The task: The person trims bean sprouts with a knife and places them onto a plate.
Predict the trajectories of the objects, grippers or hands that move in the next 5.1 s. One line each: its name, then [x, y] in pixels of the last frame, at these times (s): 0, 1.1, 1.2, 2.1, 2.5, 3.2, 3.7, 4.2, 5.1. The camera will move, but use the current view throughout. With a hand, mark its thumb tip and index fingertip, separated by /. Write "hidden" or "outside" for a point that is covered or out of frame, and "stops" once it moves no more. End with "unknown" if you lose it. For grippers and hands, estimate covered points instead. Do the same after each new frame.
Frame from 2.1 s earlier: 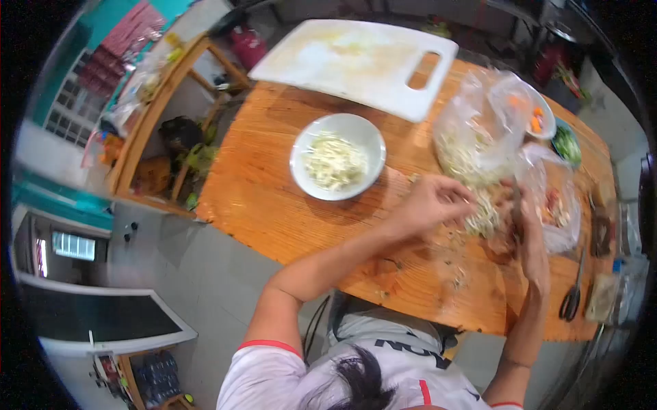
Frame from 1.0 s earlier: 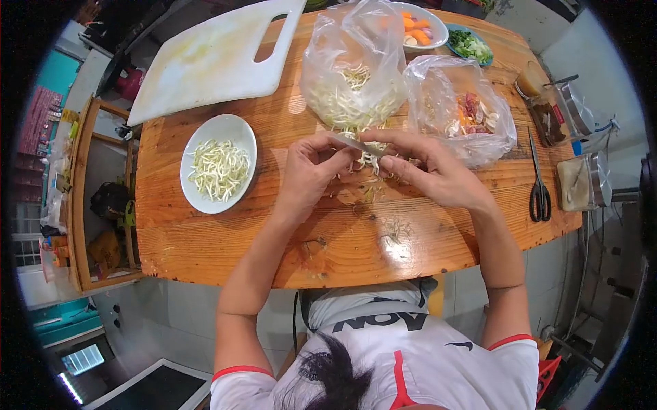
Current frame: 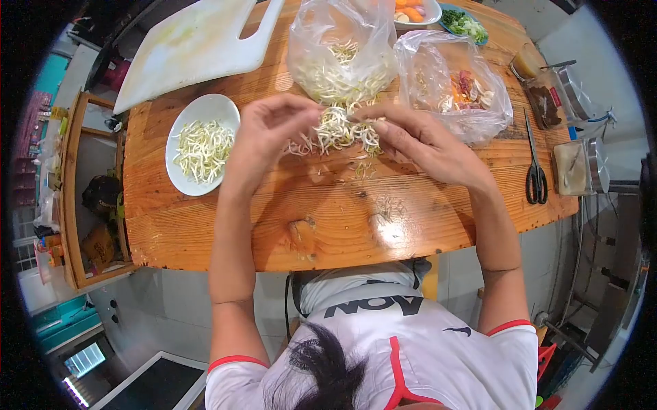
kitchen knife: [374, 123] [400, 126] [399, 124] [364, 133] [361, 135] [381, 143] [381, 136] [413, 121] [376, 129]
small handful of bean sprouts: [311, 115] [340, 125] [353, 131] [346, 136] [342, 139] [301, 119] [301, 126] [318, 124] [333, 135]
left hand: [318, 114]/[320, 112] [344, 128]/[348, 122] [354, 134]/[358, 130] [341, 131]/[350, 131] [344, 139]/[353, 133] [290, 98]/[299, 108] [305, 101]/[321, 105] [343, 123]/[350, 116] [345, 133]/[347, 130]
right hand: [379, 130]/[359, 119] [373, 136]/[380, 132] [373, 133]/[381, 130] [370, 129]/[355, 123] [367, 134]/[359, 129] [382, 163]/[391, 153] [375, 143]/[377, 132] [374, 124]/[381, 115] [370, 133]/[357, 115]

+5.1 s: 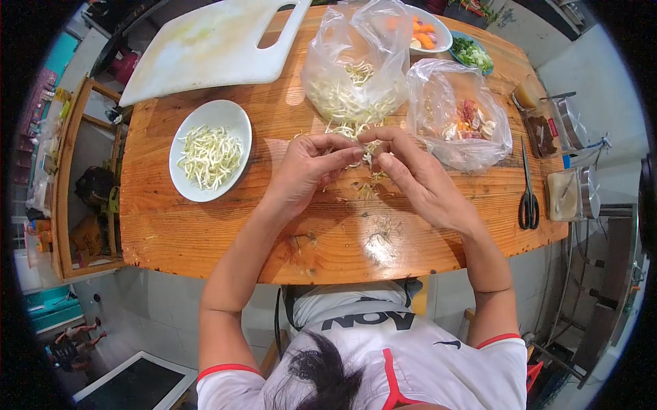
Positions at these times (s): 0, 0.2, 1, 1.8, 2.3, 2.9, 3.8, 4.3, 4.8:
kitchen knife: [388, 154] [374, 157] [394, 146] [403, 158] [402, 162] [377, 155] [376, 160] [398, 158] [386, 158]
small handful of bean sprouts: [344, 156] [339, 157] [317, 154] [323, 156] [329, 169] [341, 159] [354, 176] [299, 135] [315, 147]
left hand: [356, 155]/[357, 152] [355, 155]/[359, 153] [333, 133]/[342, 133] [332, 127]/[343, 144] [354, 148]/[361, 154] [360, 160]/[368, 156] [366, 166]/[369, 166] [296, 117]/[311, 113] [315, 122]/[330, 125]
right hand: [382, 157]/[370, 138] [380, 160]/[368, 140] [391, 149]/[380, 138] [389, 166]/[391, 157] [380, 170]/[381, 151] [381, 160]/[367, 148] [382, 161]/[372, 152] [386, 166]/[387, 152] [380, 168]/[379, 154]

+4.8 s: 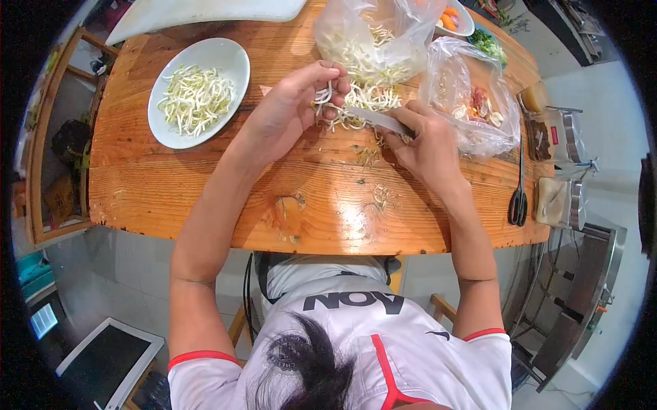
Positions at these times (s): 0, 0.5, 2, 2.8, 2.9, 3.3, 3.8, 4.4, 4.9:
kitchen knife: [395, 125] [421, 130] [419, 128] [423, 128] [418, 129] [428, 121] [427, 121] [420, 128] [421, 134]
small handful of bean sprouts: [324, 96] [339, 123] [336, 112] [338, 112] [337, 112] [337, 111] [338, 113] [330, 114] [332, 109]
left hand: [332, 69]/[345, 76] [367, 101]/[376, 109] [375, 125]/[374, 124] [373, 128]/[371, 122] [374, 128]/[373, 122] [369, 120]/[373, 117] [370, 126]/[376, 109] [368, 135]/[373, 104] [374, 120]/[376, 109]
right hand: [387, 134]/[389, 119] [395, 128]/[396, 112] [399, 129]/[398, 117] [401, 123]/[401, 109] [400, 126]/[398, 113] [402, 123]/[407, 112] [401, 122]/[412, 117] [397, 127]/[403, 117] [395, 129]/[397, 114]

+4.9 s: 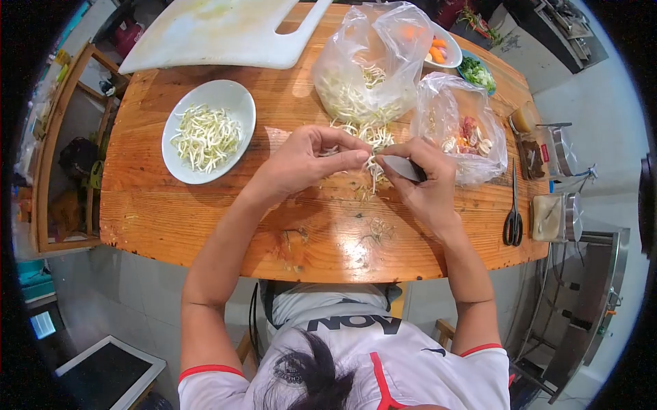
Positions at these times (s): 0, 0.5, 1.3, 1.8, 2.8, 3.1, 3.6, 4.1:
kitchen knife: [410, 170] [399, 148] [377, 160] [407, 153] [357, 201] [356, 197] [399, 171] [405, 175]
small handful of bean sprouts: [330, 152] [328, 146] [334, 149] [335, 150] [303, 123] [315, 132] [322, 140] [333, 158]
left hand: [366, 161]/[368, 150] [358, 156]/[363, 147] [357, 161]/[371, 146] [365, 161]/[372, 149] [298, 98]/[313, 105] [320, 110]/[332, 114] [353, 139]/[353, 146] [364, 163]/[367, 166]
right hand: [386, 167]/[387, 154] [396, 158]/[396, 125] [378, 169]/[376, 148] [394, 150]/[391, 130] [356, 205]/[336, 181] [355, 205]/[344, 182] [380, 179]/[385, 159] [389, 176]/[385, 158]

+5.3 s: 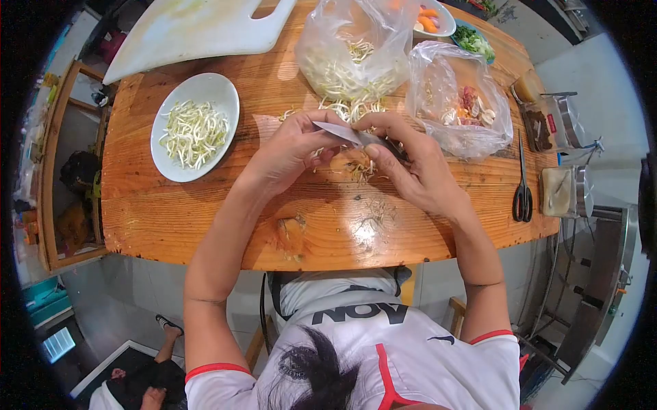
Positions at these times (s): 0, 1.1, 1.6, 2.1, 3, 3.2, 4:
kitchen knife: [368, 140] [385, 153] [387, 149] [414, 144] [401, 142] [399, 141] [378, 144]
small handful of bean sprouts: [316, 152] [304, 124] [308, 128] [311, 125] [314, 129] [309, 126] [324, 134]
left hand: [345, 138]/[349, 138] [303, 90]/[301, 112] [321, 99]/[321, 110] [346, 125]/[348, 121] [351, 130]/[357, 131] [345, 123]/[351, 124] [356, 138]/[364, 138]
right hand: [368, 148]/[364, 126] [380, 165]/[394, 158] [386, 168]/[393, 160] [390, 148]/[386, 129] [382, 154]/[383, 123] [386, 153]/[385, 139] [376, 140]/[364, 128]

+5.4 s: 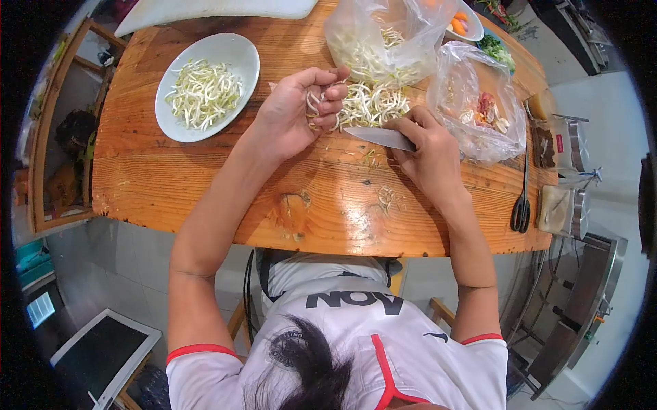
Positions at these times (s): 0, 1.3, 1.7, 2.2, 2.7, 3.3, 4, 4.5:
kitchen knife: [397, 140] [401, 119] [398, 117] [424, 125] [407, 134] [437, 140] [397, 120] [395, 123]
small handful of bean sprouts: [314, 102] [341, 131] [341, 130] [330, 106] [323, 105] [347, 118] [341, 123] [345, 114]
left hand: [328, 71]/[349, 74] [376, 112]/[385, 109] [374, 110]/[386, 112] [337, 80]/[356, 80] [335, 71]/[344, 84] [386, 133]/[386, 125] [375, 112]/[385, 108] [372, 122]/[380, 122]
right hand: [399, 147]/[391, 123] [406, 126]/[399, 102] [401, 127]/[397, 105] [409, 134]/[412, 113] [406, 146]/[405, 127] [405, 144]/[409, 105] [401, 129]/[397, 104] [399, 130]/[396, 112]

